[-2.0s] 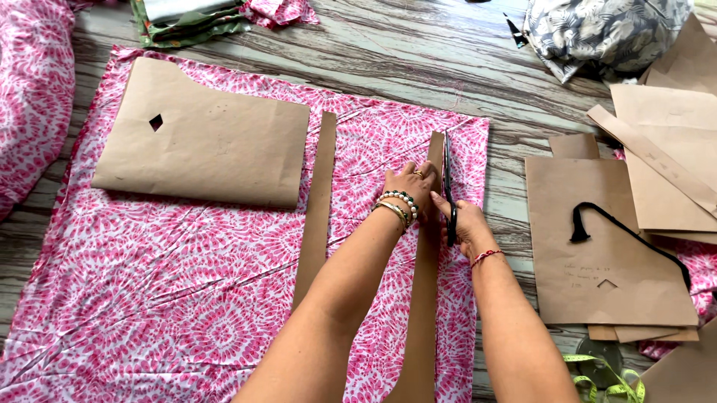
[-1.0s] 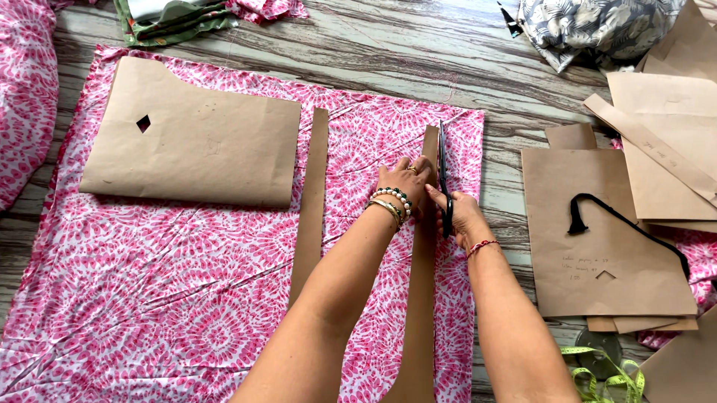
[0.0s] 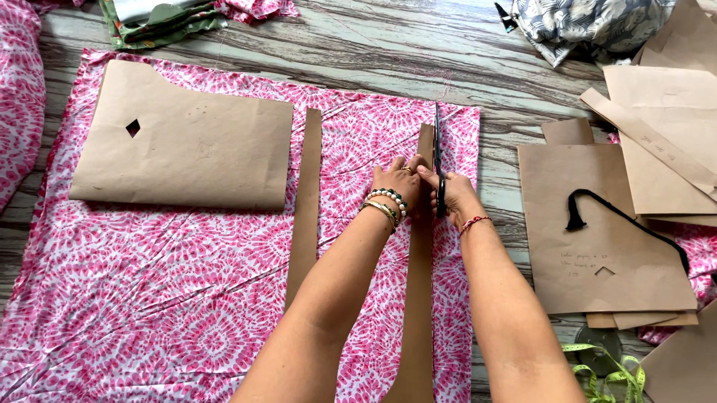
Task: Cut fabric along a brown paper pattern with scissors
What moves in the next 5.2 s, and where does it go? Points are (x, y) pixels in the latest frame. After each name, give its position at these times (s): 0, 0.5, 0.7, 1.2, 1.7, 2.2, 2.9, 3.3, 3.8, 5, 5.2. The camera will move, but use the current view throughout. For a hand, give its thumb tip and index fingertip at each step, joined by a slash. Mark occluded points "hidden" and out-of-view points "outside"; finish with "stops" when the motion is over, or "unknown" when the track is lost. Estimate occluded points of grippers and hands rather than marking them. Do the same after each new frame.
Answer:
black tailoring scissors: (438, 163) (452, 166) (467, 206) (504, 348) outside outside outside outside outside outside outside
narrow pink patterned fabric strip: (451, 274) (458, 273) (465, 280) (510, 306) outside stops
left hand: (415, 204)/(421, 175) (414, 212)/(423, 170) (416, 222)/(424, 170) (412, 213)/(431, 189) (281, 382)/(278, 357) outside outside outside outside outside outside
right hand: (417, 167)/(432, 183) (433, 161)/(443, 178) (450, 209)/(460, 227) (492, 367)/(500, 379) outside outside outside outside outside outside outside

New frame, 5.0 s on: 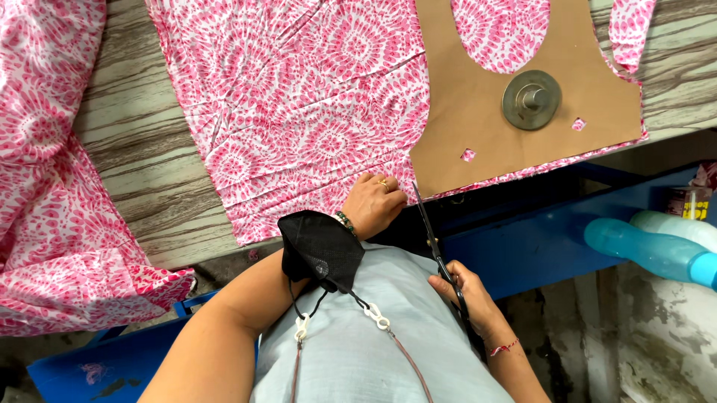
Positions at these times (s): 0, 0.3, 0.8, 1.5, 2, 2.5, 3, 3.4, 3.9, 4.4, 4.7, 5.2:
black tailoring scissors: (435, 249) (434, 247) (432, 248) (432, 245) (433, 246) (433, 244) (428, 235) (426, 225) (423, 216) stops
left hand: (406, 205)/(401, 202) (407, 200)/(401, 200) (407, 203)/(404, 200) (406, 202)/(403, 199) (406, 204)/(401, 200) (406, 203)/(399, 201) (406, 203)/(400, 201) (405, 204)/(400, 202) (405, 203)/(400, 201) (405, 202)/(400, 200) (407, 203)/(401, 199) (390, 159)/(390, 143)
right hand: (430, 277)/(439, 282) (427, 277)/(451, 287) (422, 277)/(436, 279) (426, 277)/(439, 280) (427, 275)/(438, 281) (427, 276)/(440, 284) (422, 265)/(435, 274) (418, 258)/(431, 266) (414, 248)/(427, 257) (412, 241)/(426, 251) (415, 244)/(428, 252) (417, 249)/(434, 260)

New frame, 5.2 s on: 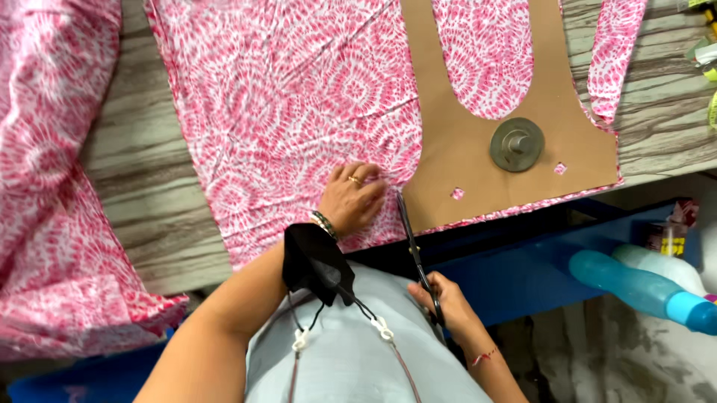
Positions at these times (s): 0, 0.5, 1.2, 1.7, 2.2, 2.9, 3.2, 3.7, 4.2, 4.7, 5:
black tailoring scissors: (413, 249) (378, 236) (371, 231) (376, 222) (383, 218) (399, 213) (411, 200) (425, 192) (428, 178) (425, 165) (425, 157)
left hand: (385, 197)/(386, 182) (379, 195)/(382, 182) (380, 195)/(381, 184) (379, 194)/(380, 186) (378, 196)/(379, 187) (375, 198)/(379, 189) (378, 200)/(397, 190) (389, 203)/(404, 193) (395, 204)/(408, 195) (393, 205)/(401, 198) (395, 202)/(402, 197)
right hand: (409, 283)/(425, 295) (360, 254)/(362, 278) (356, 242)/(349, 262) (361, 234)/(352, 254) (367, 227)/(362, 248) (379, 225)/(385, 246) (394, 215)/(402, 237) (410, 212)/(420, 229) (413, 199)/(424, 215) (411, 188)/(427, 204) (412, 174)/(427, 194)

